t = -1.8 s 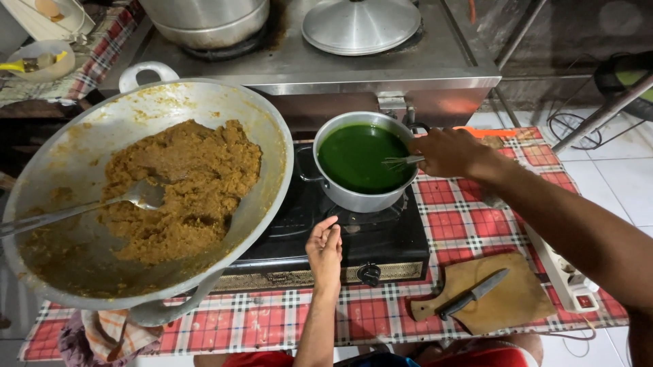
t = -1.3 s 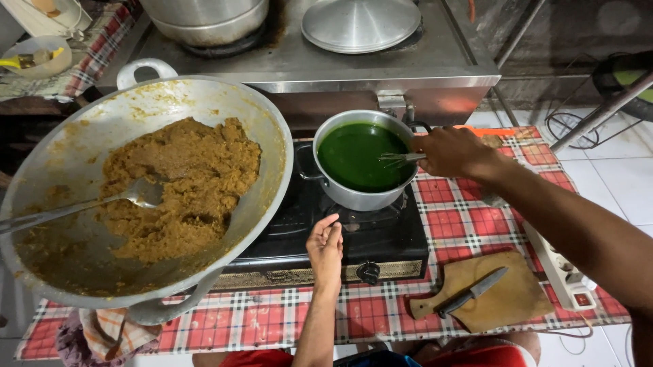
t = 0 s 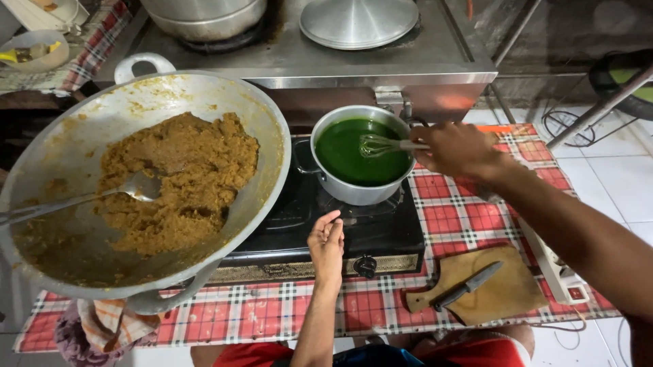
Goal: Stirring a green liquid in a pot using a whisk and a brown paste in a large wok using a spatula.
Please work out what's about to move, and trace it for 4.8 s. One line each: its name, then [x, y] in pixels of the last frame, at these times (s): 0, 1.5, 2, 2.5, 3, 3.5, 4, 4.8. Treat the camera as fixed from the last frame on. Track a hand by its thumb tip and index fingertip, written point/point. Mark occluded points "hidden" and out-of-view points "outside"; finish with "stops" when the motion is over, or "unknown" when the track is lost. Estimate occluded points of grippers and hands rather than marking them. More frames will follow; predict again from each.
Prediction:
metal wire whisk: [392, 146] [387, 133] [358, 159] [409, 151] [365, 128] [381, 172] [389, 134] [401, 158]
right hand: [415, 160]/[415, 149] [400, 136]/[401, 131] [370, 170]/[369, 160] [422, 157]/[418, 148] [380, 144]/[377, 137] [392, 175]/[388, 161] [406, 144]/[406, 133] [415, 163]/[414, 151]

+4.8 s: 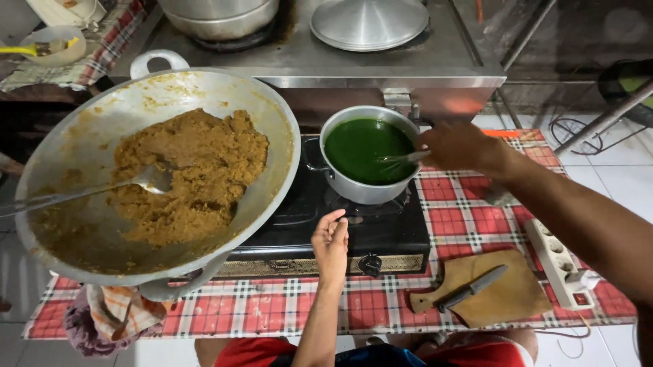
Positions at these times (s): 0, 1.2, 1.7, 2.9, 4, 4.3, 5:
metal wire whisk: [406, 158] [417, 144] [364, 128] [378, 123] [367, 141] [389, 160] [364, 144]
left hand: [345, 221]/[345, 211] [335, 224]/[334, 215] [326, 223]/[325, 215] stops
right hand: [421, 163]/[420, 152] [426, 149]/[427, 136] [377, 122]/[379, 124] [396, 137]/[398, 127] [380, 149]/[381, 143] [404, 158]/[403, 153] [380, 145]/[381, 138]

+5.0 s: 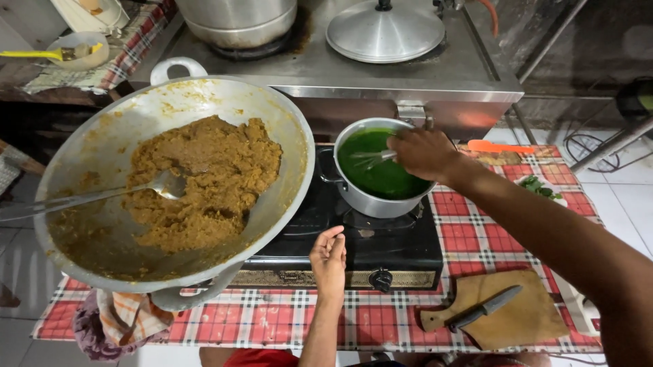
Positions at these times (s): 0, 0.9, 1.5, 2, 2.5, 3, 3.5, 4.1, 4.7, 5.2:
metal wire whisk: [380, 156] [404, 143] [412, 179] [407, 143] [392, 176] [403, 153] [392, 173] [407, 172] stops
orange and white checked cloth: [132, 315] [132, 315] [132, 315] [132, 315] [132, 315] [132, 315] [132, 315] [127, 305] [66, 313] outside
purple rag: [90, 328] [90, 328] [90, 328] [90, 328] [90, 328] [90, 328] [90, 328] [90, 328] [131, 332] [124, 355]
left hand: [342, 236]/[343, 228] [349, 218]/[352, 210] [332, 195]/[336, 194] [327, 184]/[331, 198] [327, 181]/[328, 202] [327, 204]/[327, 228] [144, 295]/[140, 289] [138, 306]/[123, 309] [48, 299]/[68, 290] outside
right hand: [396, 158]/[397, 150] [425, 143]/[428, 149] [423, 186]/[428, 174] [429, 146]/[435, 146] [405, 184]/[410, 177] [417, 161]/[421, 153] [402, 177]/[407, 170] [419, 172]/[423, 161] [419, 173]/[426, 170] [420, 175]/[424, 174]

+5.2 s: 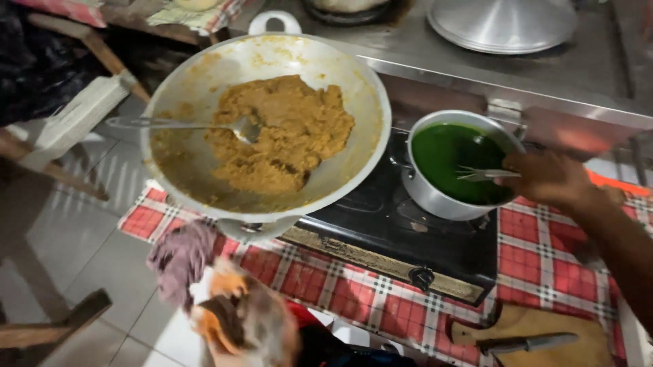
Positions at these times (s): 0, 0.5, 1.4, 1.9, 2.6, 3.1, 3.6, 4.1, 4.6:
metal wire whisk: [486, 174] [480, 175] [477, 174] [479, 179] [470, 166] [489, 179] [473, 156] [481, 173] [460, 146]
orange and white checked cloth: [245, 311] [277, 314] [361, 259] [410, 201] [404, 194] [406, 187] stops
purple rag: [182, 260] [200, 277] [234, 309] [234, 309] hidden hidden hidden hidden hidden
left hand: [238, 294]/[230, 299] [242, 262]/[242, 275] [337, 243]/[337, 246] [402, 177]/[391, 176] [401, 165]/[396, 164] [406, 158]/[397, 159] stops
right hand: [498, 178]/[502, 178] [494, 181]/[499, 171] [492, 179]/[498, 174] [491, 185]/[494, 177] [478, 176]/[482, 171] [500, 185]/[508, 177] [472, 163]/[483, 163] [485, 179]/[492, 174] [465, 158]/[472, 158]

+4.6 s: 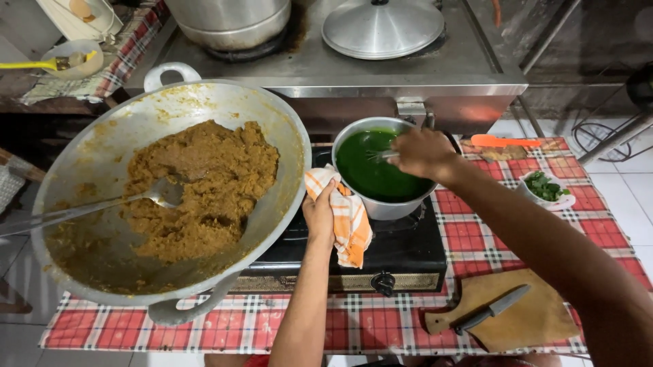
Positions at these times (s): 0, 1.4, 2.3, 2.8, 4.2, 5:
metal wire whisk: [385, 155] [416, 166] [423, 162] [379, 172] [398, 184] [396, 168]
orange and white checked cloth: [343, 213] [275, 320] [296, 326] [307, 327] [332, 326] [332, 326]
left hand: [339, 179]/[333, 183] [282, 319]/[263, 325] [303, 321]/[294, 305] [317, 312]/[312, 304] [332, 292]/[328, 288] [390, 186]/[390, 161]
right hand: [392, 165]/[398, 162] [419, 165]/[432, 160] [425, 158]/[448, 148] [392, 180]/[391, 179] [418, 193]/[410, 183] [386, 171]/[389, 161]

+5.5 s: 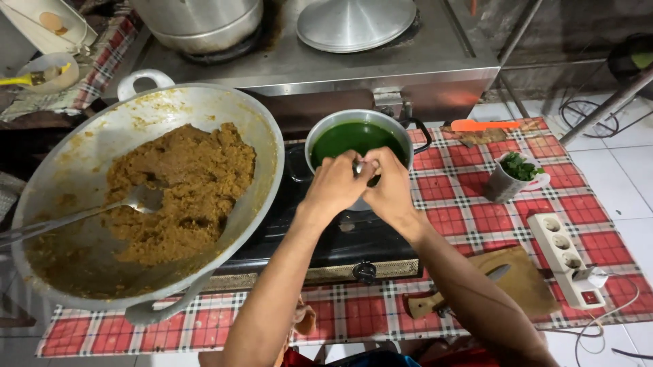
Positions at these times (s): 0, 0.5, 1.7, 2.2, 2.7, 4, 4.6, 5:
metal wire whisk: [359, 167] [340, 151] [347, 144] [353, 159] [342, 163] [360, 148] [354, 151] [365, 156]
left hand: [374, 167]/[366, 169] [337, 152]/[327, 140] [339, 144]/[329, 143] [348, 160]/[337, 158] [336, 161]/[328, 161] [347, 150]/[342, 151] [345, 149]/[336, 150] [360, 160]/[346, 158]
right hand: [364, 175]/[365, 159] [418, 171]/[426, 157] [434, 129]/[426, 129] [424, 237]/[420, 216] [427, 239]/[422, 213] [429, 238]/[427, 210] [431, 237]/[425, 214] [429, 238]/[423, 214]

